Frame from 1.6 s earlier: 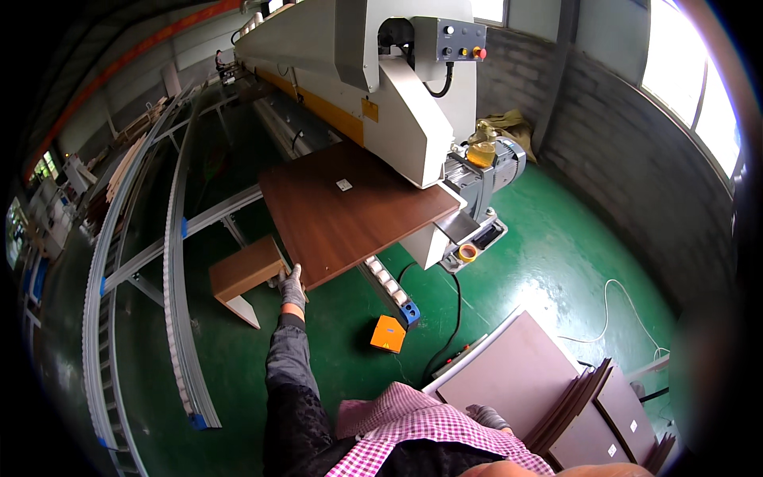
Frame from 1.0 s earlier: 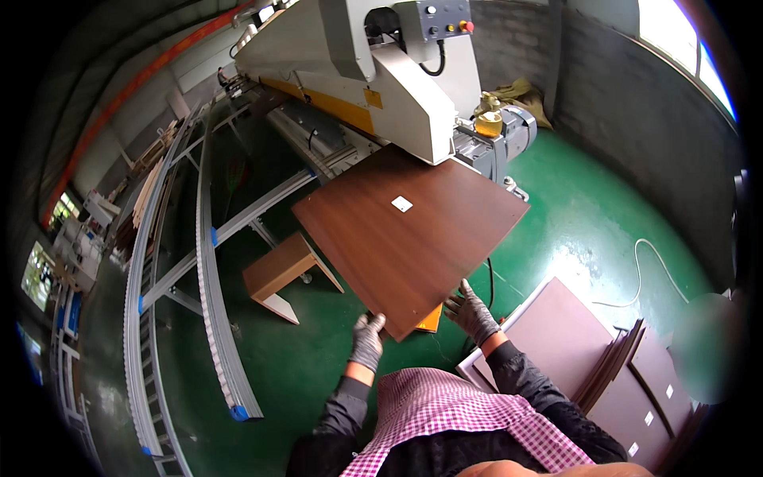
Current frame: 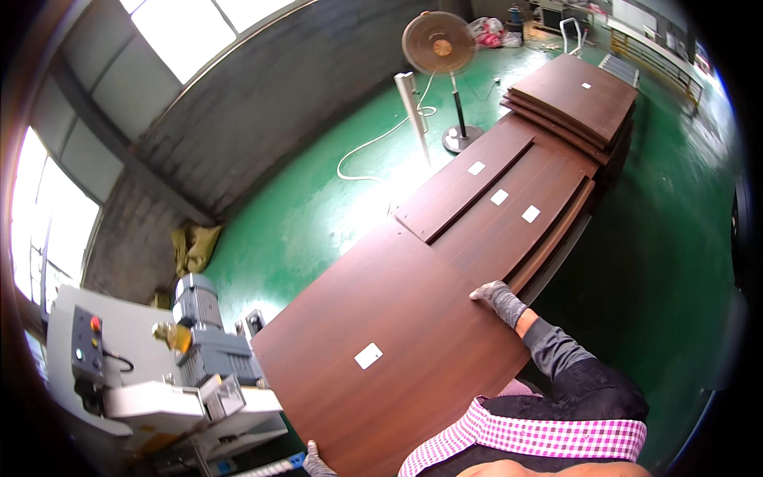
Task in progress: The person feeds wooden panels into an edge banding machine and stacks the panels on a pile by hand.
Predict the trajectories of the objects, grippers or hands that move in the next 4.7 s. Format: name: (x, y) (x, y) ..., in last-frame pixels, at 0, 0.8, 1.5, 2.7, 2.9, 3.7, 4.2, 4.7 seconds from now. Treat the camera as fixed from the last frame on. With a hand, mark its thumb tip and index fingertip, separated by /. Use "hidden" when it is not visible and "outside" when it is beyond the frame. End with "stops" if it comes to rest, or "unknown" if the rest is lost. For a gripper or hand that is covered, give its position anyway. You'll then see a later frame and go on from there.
brown wooden panel with white label: (381, 348) (518, 167) (484, 173) (441, 260) stops
left hand: (305, 445)/(319, 447) (456, 291)/(442, 293) (482, 312)/(476, 293) (423, 437)/(430, 435) (425, 436)/(431, 433) outside outside outside
right hand: (474, 299)/(469, 297) (541, 202)/(548, 188) (540, 208)/(550, 196) (484, 284)/(481, 261) (434, 321)/(427, 310) (355, 419)/(359, 419) (321, 430)/(329, 427) (300, 443)/(314, 436)

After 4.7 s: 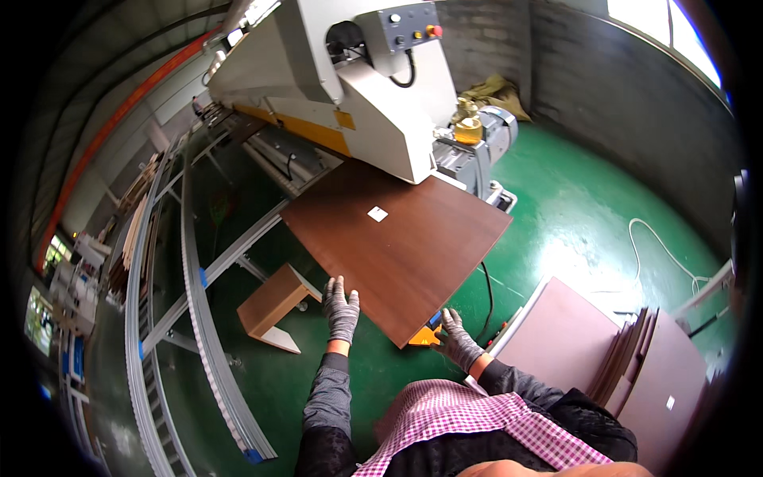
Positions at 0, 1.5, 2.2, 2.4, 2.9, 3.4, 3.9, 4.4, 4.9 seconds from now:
brown wooden panel with white label: (386, 234) (647, 393) (674, 405) (671, 403) (667, 395) (669, 362) stops
left hand: (354, 293)/(340, 277) (527, 349)/(518, 357) (607, 396)/(609, 383) (607, 396)/(610, 381) (505, 416)/(503, 419) (424, 410)/(421, 411) (401, 417)/(398, 419) stops
right hand: (448, 309)/(447, 314) (651, 438)/(644, 448) (660, 439)/(666, 442) (660, 439)/(666, 442) (635, 436)/(646, 438) (549, 381)/(553, 376) (477, 367)/(478, 365) (477, 348)/(476, 353) (476, 320)/(470, 324)

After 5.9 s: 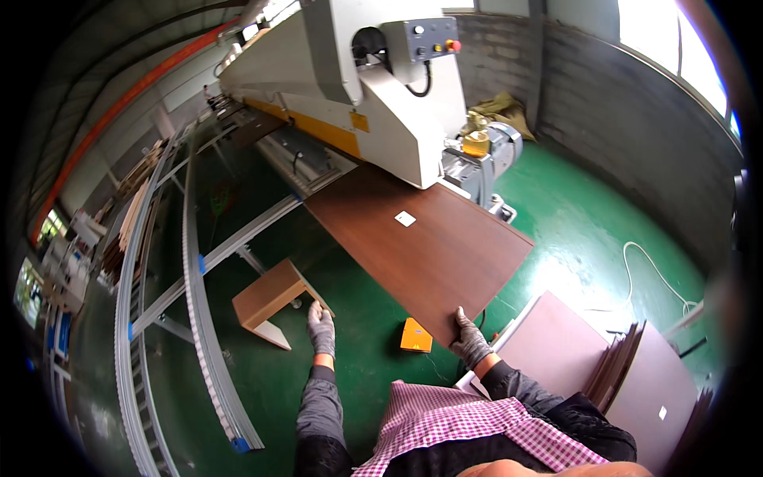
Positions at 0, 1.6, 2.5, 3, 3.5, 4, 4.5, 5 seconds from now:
narrower brown wooden panel with white label: (414, 234) (670, 421) (647, 369) stops
wide brown wooden panel with white label: hidden hidden (305, 164) (305, 164) (305, 164) (305, 164) (305, 164) (378, 238)
left hand: (325, 309)/(318, 300) (574, 380)/(574, 367) (539, 428)/(537, 427) (377, 413)/(376, 411) (390, 421)/(386, 422) (390, 413)/(387, 415) (361, 392)/(359, 390) (307, 321)/(298, 315)
right hand: (461, 308)/(448, 310) (632, 443)/(641, 442) (633, 441)/(644, 442) (547, 393)/(554, 386) (468, 377)/(470, 368) (461, 350)/(461, 354) (450, 308)/(444, 317) (440, 302)/(435, 315)

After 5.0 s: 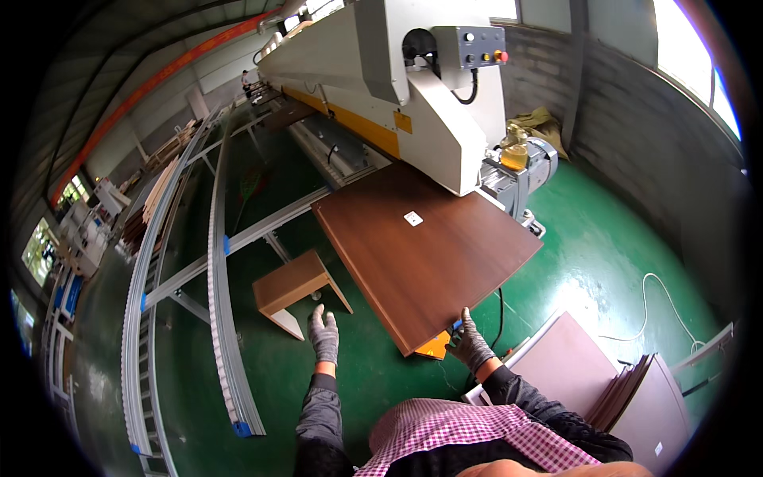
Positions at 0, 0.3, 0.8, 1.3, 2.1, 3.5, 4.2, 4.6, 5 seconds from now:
wide brown wooden panel with white label: (415, 238) (436, 258) (514, 317) (642, 413) hidden (647, 422) stops
left hand: (332, 313)/(325, 305) (354, 275)/(341, 262) (382, 264)/(373, 269) (516, 347)/(502, 355) (596, 445)/(587, 432) (474, 419)/(474, 415) (390, 447)/(387, 446) (390, 399)/(392, 400) (376, 391)/(376, 390)
right hand: (468, 310)/(460, 323) (480, 330)/(473, 331) (581, 392)/(574, 396) (624, 467)/(614, 476) unknown

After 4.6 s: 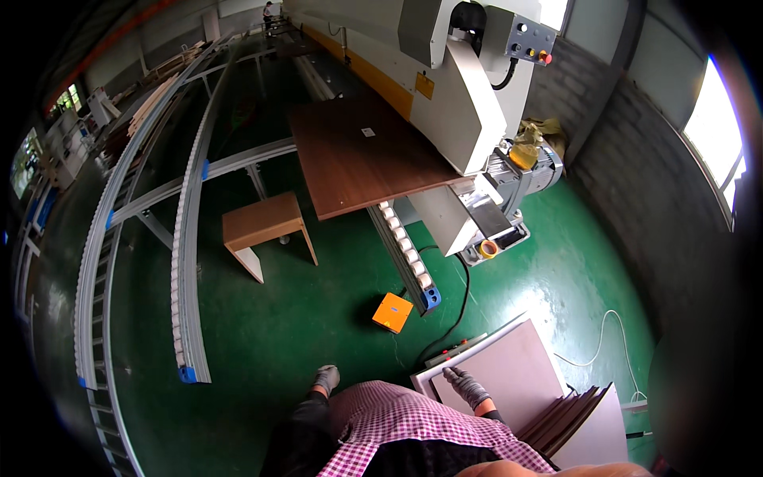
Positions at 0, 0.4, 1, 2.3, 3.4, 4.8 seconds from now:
wide brown wooden panel with white label: (368, 148) (368, 148) (418, 222) (591, 459) outside (596, 459)
left hand: (335, 366)/(337, 367) (322, 355)/(323, 354) (294, 250)/(290, 240) (479, 347)/(466, 352) (533, 457)/(521, 451) (362, 407)/(360, 412)
right hand: (445, 375)/(444, 370) (450, 328)/(440, 330) (424, 311)/(402, 312) outside outside (571, 408)/(581, 410)

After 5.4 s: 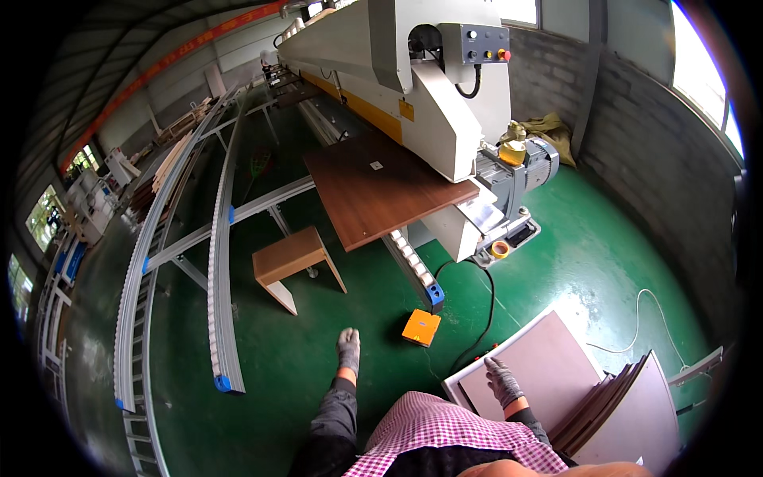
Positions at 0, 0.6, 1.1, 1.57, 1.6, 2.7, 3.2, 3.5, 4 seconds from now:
wide brown wooden panel with white label: (378, 180) (397, 200) (425, 230) (503, 291) (507, 299) (623, 458) (628, 454) (629, 442) (629, 442)
left hand: (356, 330)/(353, 329) (371, 280)/(369, 282) (388, 328)/(384, 325) (364, 238)/(355, 237) (368, 243)/(361, 248) (568, 423)/(561, 415) (584, 442)/(584, 423) (555, 464)/(555, 456) (456, 371)/(457, 374)
right hand: (486, 359)/(488, 359) (452, 315)/(439, 318) (451, 328)/(449, 326) (538, 400)/(534, 398) (541, 405)/(538, 404) outside unknown

